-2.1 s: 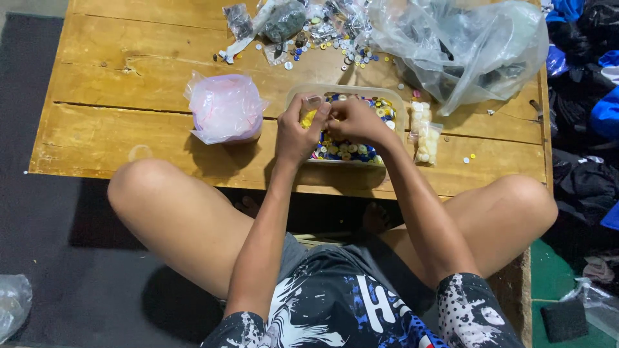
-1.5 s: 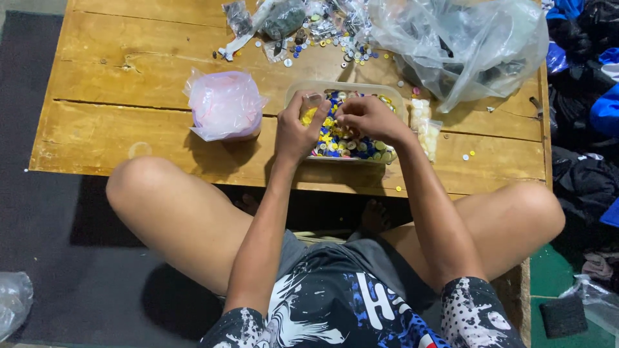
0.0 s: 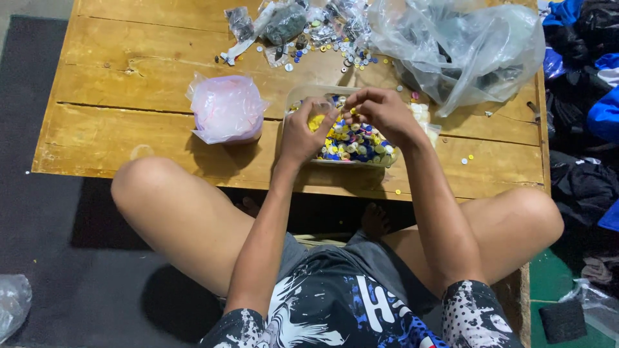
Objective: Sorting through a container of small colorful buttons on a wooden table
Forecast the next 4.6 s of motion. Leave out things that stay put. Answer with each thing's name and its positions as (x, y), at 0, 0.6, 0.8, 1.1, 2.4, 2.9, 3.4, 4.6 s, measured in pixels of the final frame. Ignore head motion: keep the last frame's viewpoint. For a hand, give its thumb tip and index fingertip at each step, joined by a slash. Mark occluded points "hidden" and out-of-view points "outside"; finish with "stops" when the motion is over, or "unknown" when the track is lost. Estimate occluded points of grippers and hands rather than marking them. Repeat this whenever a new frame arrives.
small clear bag of yellow buttons: (317, 118) (328, 124) (325, 123) (323, 123) (316, 118) (316, 117) (315, 117) (328, 128)
left hand: (338, 110)/(330, 108) (341, 131)/(336, 118) (336, 135)/(334, 118) (336, 126)/(332, 116) (335, 114)/(326, 108) (336, 115)/(328, 109) (336, 115)/(327, 109) (340, 139)/(342, 117)
right hand: (357, 109)/(347, 101) (346, 110)/(336, 101) (349, 107)/(333, 103) (352, 96)/(338, 90) (340, 133)/(335, 129) (356, 127)/(345, 120) (351, 129)/(346, 119) (353, 108)/(346, 90)

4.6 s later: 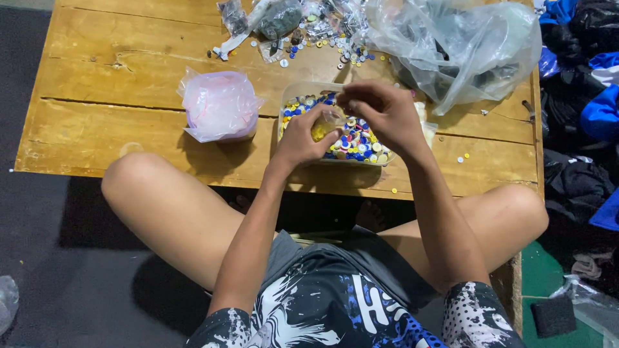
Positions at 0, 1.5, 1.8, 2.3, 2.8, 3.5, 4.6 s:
small clear bag of yellow buttons: (324, 126) (327, 113) (325, 113) (326, 111) (322, 112) stops
left hand: (336, 137)/(338, 115) (334, 131)/(329, 102) (333, 125)/(328, 105) (333, 123)/(330, 110) (332, 115)/(330, 108) stops
right hand: (350, 107)/(343, 88) (367, 113)/(358, 103) (364, 114)/(358, 102) (361, 137)/(364, 124) (346, 133)/(339, 119) (368, 118)/(359, 103) (351, 131)/(346, 116)

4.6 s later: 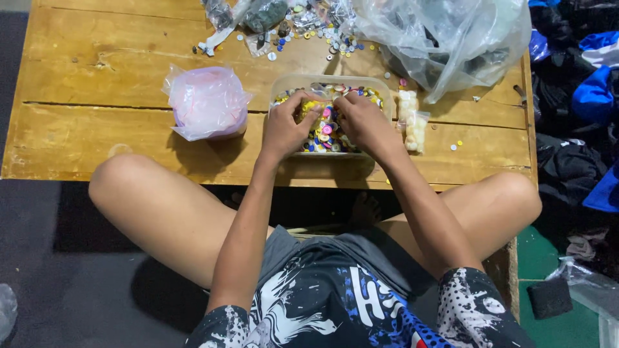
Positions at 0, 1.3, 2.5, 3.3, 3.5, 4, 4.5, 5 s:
small clear bag of yellow buttons: (309, 106) (311, 105) (316, 119) (314, 115) (300, 107) stops
left hand: (318, 108)/(321, 101) (321, 109)/(319, 101) (336, 126)/(331, 110) (334, 118)/(328, 110) (316, 98)/(314, 108) (317, 97)/(314, 95) stops
right hand: (342, 123)/(337, 108) (345, 110)/(348, 96) (346, 111)/(333, 97) (350, 102)/(342, 93) (362, 102)/(352, 92) (345, 135)/(339, 118) (339, 117)/(335, 107) (345, 113)/(340, 97)

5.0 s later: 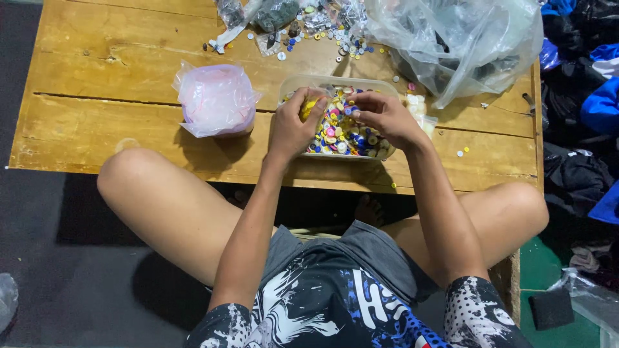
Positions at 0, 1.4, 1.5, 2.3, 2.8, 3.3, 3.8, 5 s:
right hand: (353, 115)/(349, 98) (347, 133)/(348, 129) (350, 125)/(350, 119) (333, 120)/(332, 114) (338, 128)/(337, 123) (356, 115)/(344, 113) (322, 131)/(321, 123) (353, 94)/(347, 92)

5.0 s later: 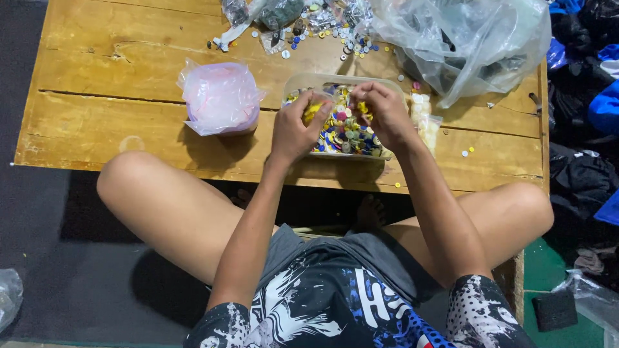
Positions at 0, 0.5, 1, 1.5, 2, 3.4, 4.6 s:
small clear bag of yellow buttons: (313, 109) (327, 117) (326, 115) (314, 109) (304, 102) stops
left hand: (332, 107)/(326, 107) (330, 128)/(332, 113) (333, 122)/(335, 110) (323, 102)/(329, 95) (309, 89)/(310, 88) (313, 94)/(313, 96) (314, 93)/(311, 98)
right hand: (359, 93)/(353, 92) (350, 62)/(343, 70) (356, 59)/(346, 64) (355, 69)/(347, 63) (325, 129)/(318, 120) (358, 112)/(356, 103) (362, 102)/(357, 95)

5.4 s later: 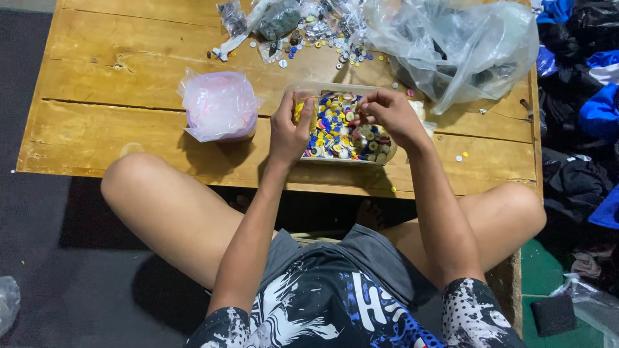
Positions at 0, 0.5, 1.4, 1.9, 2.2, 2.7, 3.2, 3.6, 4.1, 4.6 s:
small clear bag of yellow buttons: (303, 107) (304, 106) (304, 108) (305, 109) (304, 109) (302, 108) (311, 113) (322, 123) (321, 119) (321, 113)
left hand: (310, 101)/(309, 104) (313, 97)/(311, 103) (313, 98)/(312, 101) (317, 98)/(313, 104) (316, 99)/(313, 104) (309, 101)/(308, 104) (329, 107)/(324, 105) (335, 127)/(330, 111) (339, 116)/(329, 111) (338, 114)/(322, 116)
right hand: (359, 107)/(355, 103) (348, 119)/(344, 113) (357, 114)/(349, 108) (340, 124)/(341, 119) (345, 127)/(345, 120) (364, 105)/(350, 103) (361, 100)/(360, 105) (352, 99)/(337, 99) (343, 100)/(328, 99) (325, 100)/(314, 91)

